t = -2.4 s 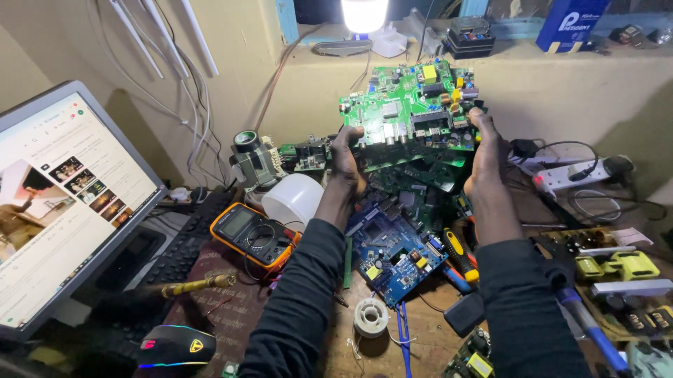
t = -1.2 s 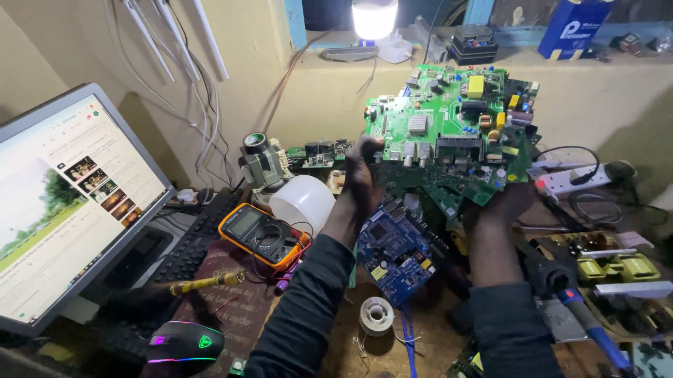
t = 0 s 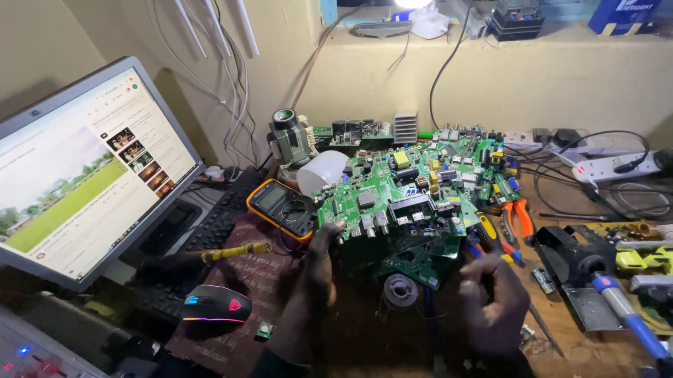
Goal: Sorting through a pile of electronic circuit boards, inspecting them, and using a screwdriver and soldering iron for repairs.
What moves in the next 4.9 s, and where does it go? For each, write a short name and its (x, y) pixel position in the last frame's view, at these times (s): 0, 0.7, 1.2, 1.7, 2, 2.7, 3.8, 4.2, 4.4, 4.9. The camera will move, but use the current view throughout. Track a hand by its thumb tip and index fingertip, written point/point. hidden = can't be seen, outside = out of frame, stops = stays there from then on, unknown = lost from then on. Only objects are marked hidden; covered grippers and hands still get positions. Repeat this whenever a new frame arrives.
stack of green circuit boards: (397, 208) (396, 206) (403, 211) (403, 206) (407, 204) (400, 205) (382, 251) (397, 254) stops
white solder wire spool: (400, 291) (397, 288) (542, 238) outside outside stops
small green circuit board with yellow transformer: (494, 173) (494, 173) (494, 173) (494, 173) (494, 173) (494, 173) (494, 173) (492, 160) (489, 157) (481, 151)
left hand: (336, 226)/(344, 222) (351, 215)/(348, 201) (363, 226)/(347, 201) (368, 222)/(372, 219) (372, 240)/(377, 221) (364, 238)/(343, 200) (339, 240)/(309, 191) (361, 234)/(357, 211) (385, 230)/(378, 194) (474, 233)/(447, 203)
right hand: (467, 276)/(464, 278) (406, 315)/(403, 296) (563, 251)/(569, 241) outside outside (508, 212)/(511, 197) (469, 224)/(462, 244) (493, 174)/(506, 166) (490, 166)/(508, 156) (487, 150)/(501, 141)

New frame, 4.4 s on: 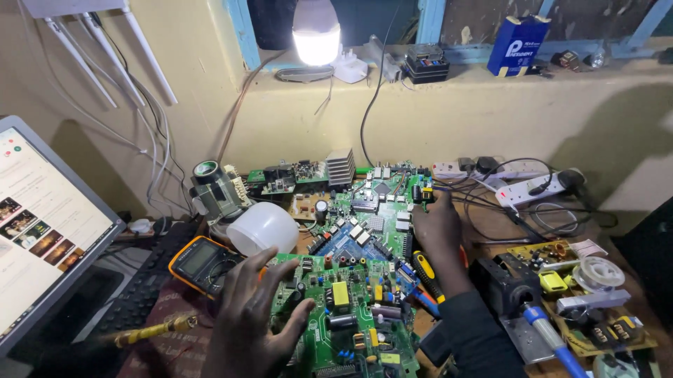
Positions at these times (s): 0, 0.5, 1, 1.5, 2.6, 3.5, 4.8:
small green circuit board with yellow transformer: (421, 191) (413, 185) (421, 161) (404, 198) (418, 213) (420, 212) (423, 225)
left hand: (309, 302)/(297, 264) (402, 292)/(376, 256) (393, 270)/(382, 263) (393, 245)/(378, 196) (404, 240)/(395, 224) (406, 238)/(401, 222) (408, 244)/(405, 227)
right hand: (418, 206)/(434, 194) (413, 191)/(427, 179) (438, 167)/(453, 149) (407, 187)/(415, 166) (422, 234)/(432, 215) (424, 234)/(433, 212) (456, 236)/(444, 227)

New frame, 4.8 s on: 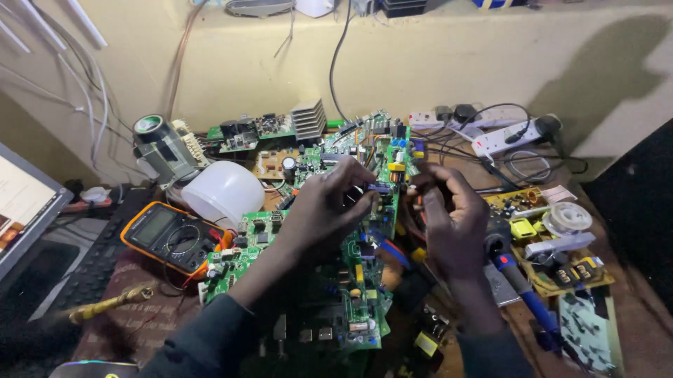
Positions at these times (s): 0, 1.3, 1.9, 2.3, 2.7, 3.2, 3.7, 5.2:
small green circuit board with yellow transformer: (393, 178) (388, 181) (390, 176) (391, 168) (395, 165) (397, 166) (398, 165) (393, 189)
black cylindrical capacitor: (416, 192) (407, 191) (386, 205) (384, 197) (385, 199) (386, 200) (388, 202) hidden
left hand: (373, 199)/(370, 181) (364, 196)/(367, 183) (362, 202)/(364, 181) (374, 213)/(366, 181) (375, 213)/(368, 182) (376, 213)/(368, 182) (379, 214)/(368, 181) (370, 200)/(367, 187)
right hand: (426, 188)/(413, 179) (402, 196)/(413, 175) (397, 212)/(403, 199) (396, 203)/(404, 194) (396, 207)/(403, 205) (397, 209)/(406, 209) (398, 211)/(408, 215) (419, 245)/(417, 215)

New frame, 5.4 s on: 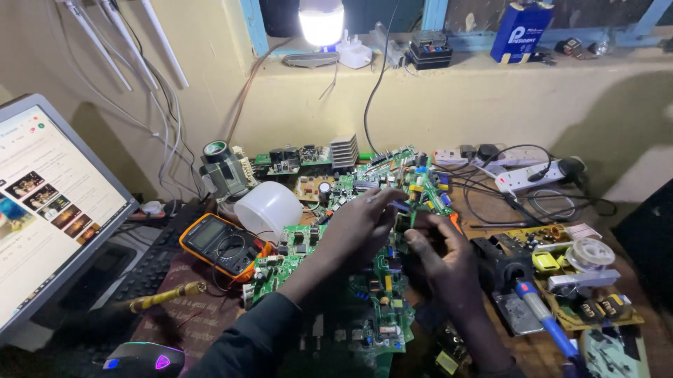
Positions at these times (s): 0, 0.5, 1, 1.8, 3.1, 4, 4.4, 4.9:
small green circuit board with yellow transformer: (414, 200) (372, 193) (369, 194) (372, 196) (364, 197) stops
blue-handled soldering iron: (537, 308) (537, 308) (543, 305) (613, 308) (401, 265) (408, 265) (415, 262) (427, 251)
left hand: (396, 208)/(405, 197) (351, 197)/(354, 175) (351, 195)/(355, 174) (352, 200)/(357, 180) (352, 204)/(351, 181) (362, 202)/(353, 196) (364, 202)/(352, 201) (363, 202)/(351, 207)
right hand: (410, 234)/(412, 220) (407, 236)/(402, 217) (527, 289)/(517, 303) (610, 298)/(604, 306) (384, 258)/(397, 249) (390, 259)/(404, 249) (399, 255)/(409, 249) (413, 247)/(417, 238)

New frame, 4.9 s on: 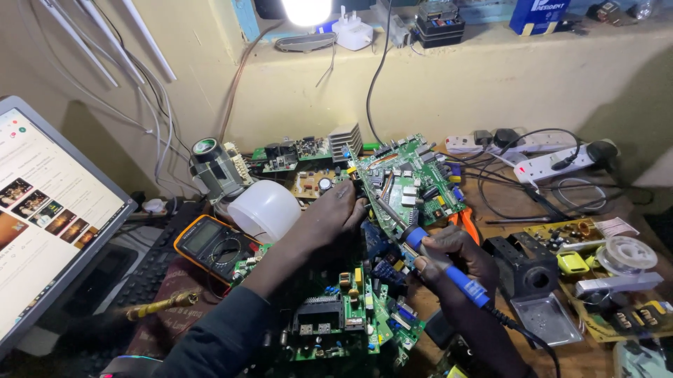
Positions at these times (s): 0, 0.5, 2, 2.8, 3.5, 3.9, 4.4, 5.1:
blue-handled soldering iron: (437, 259) (442, 255) (496, 228) outside outside outside outside outside
right hand: (421, 258)/(426, 247) (426, 254)/(435, 243) (507, 218)/(489, 223) outside outside outside outside outside

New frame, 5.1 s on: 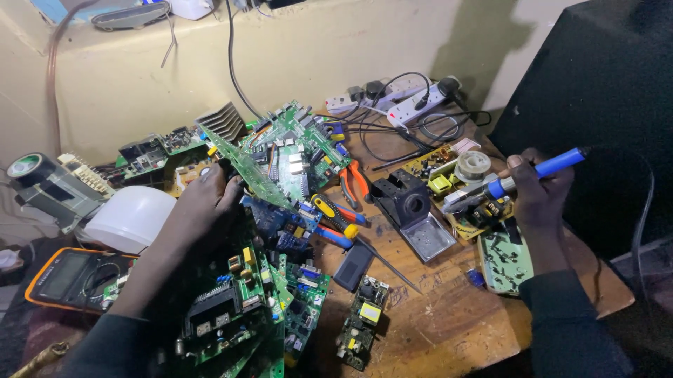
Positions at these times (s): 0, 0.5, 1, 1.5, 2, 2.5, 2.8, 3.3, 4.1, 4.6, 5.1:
small green circuit board with yellow transformer: (247, 169) (246, 170) (246, 169) (247, 170) (246, 168) (247, 168) (247, 168) (246, 168) (242, 190) stops
blue-handled soldering iron: (523, 177) (525, 177) (524, 176) (528, 177) (532, 174) (533, 165) (533, 165) (537, 164) (490, 218) (511, 222) (483, 252)
left hand: (240, 180)/(222, 193) (241, 181)/(223, 193) (240, 181)/(221, 192) (240, 181)/(222, 192) (239, 180)/(222, 194) (241, 181)/(223, 192) (239, 180)/(221, 193) (239, 179)/(219, 193) (207, 213)/(207, 223) (325, 224)/(321, 208) (410, 245)/(386, 223)
right hand: (515, 158)/(509, 175) (518, 160)/(526, 180) (515, 159)/(515, 179) (518, 159)/(528, 181) (523, 155)/(531, 172) (526, 143)/(531, 150) (530, 139)/(533, 145) (537, 138)/(536, 146) (482, 218)/(477, 196) (501, 213)/(500, 202) (474, 238)/(471, 234)

